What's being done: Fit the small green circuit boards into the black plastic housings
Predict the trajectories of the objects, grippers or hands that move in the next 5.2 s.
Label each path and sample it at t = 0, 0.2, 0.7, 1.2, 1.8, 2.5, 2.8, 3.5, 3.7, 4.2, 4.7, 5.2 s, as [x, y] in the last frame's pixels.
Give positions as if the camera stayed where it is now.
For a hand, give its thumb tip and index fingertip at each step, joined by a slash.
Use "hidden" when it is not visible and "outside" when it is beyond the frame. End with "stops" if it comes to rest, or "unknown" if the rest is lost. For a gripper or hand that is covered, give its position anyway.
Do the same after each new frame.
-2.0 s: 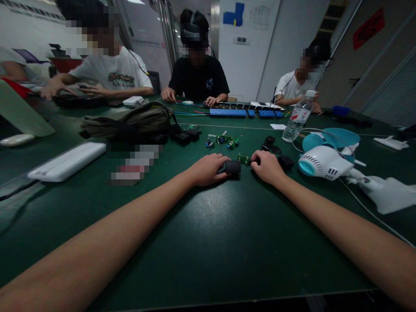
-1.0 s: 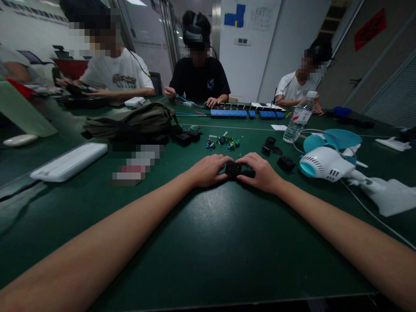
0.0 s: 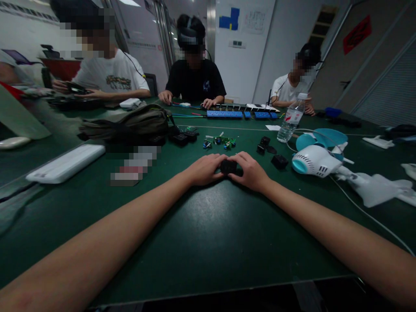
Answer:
black plastic housing: [228, 166] [227, 165] [229, 164] [231, 164] [230, 167] [230, 167] [230, 166] [230, 167] [230, 167] [233, 164] [239, 170] [231, 168]
right hand: [230, 174]/[227, 162] [231, 172]/[225, 162] [231, 172]/[230, 161] [235, 172]/[232, 160] [235, 172]/[230, 162] [235, 174]/[230, 161] [232, 175]/[229, 162] [233, 168]/[229, 162] [236, 165]/[232, 163] [238, 168]/[235, 158] [238, 166]/[232, 166] [234, 165]/[236, 161]

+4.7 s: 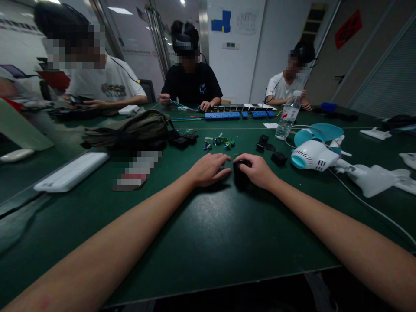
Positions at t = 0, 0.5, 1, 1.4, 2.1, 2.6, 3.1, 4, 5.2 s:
black plastic housing: [240, 169] [232, 168] [230, 164] [230, 164] [230, 164] [230, 164] [230, 164] [228, 165] [227, 165]

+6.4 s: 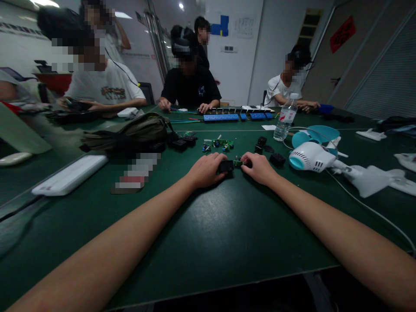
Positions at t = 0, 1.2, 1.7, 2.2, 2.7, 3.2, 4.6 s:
right hand: [243, 167]/[241, 164] [242, 168]/[239, 165] [242, 168]/[239, 165] [237, 166]/[236, 165] [231, 171]/[236, 162] [236, 172]/[232, 161] [244, 166]/[240, 164]

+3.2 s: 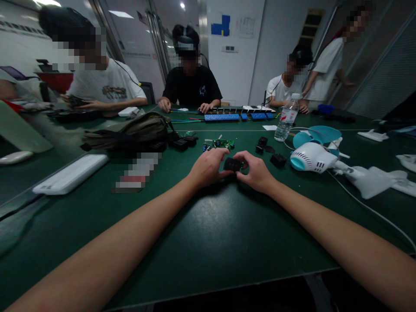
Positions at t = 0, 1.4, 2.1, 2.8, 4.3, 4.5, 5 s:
right hand: [237, 173]/[233, 161] [245, 166]/[241, 164] stops

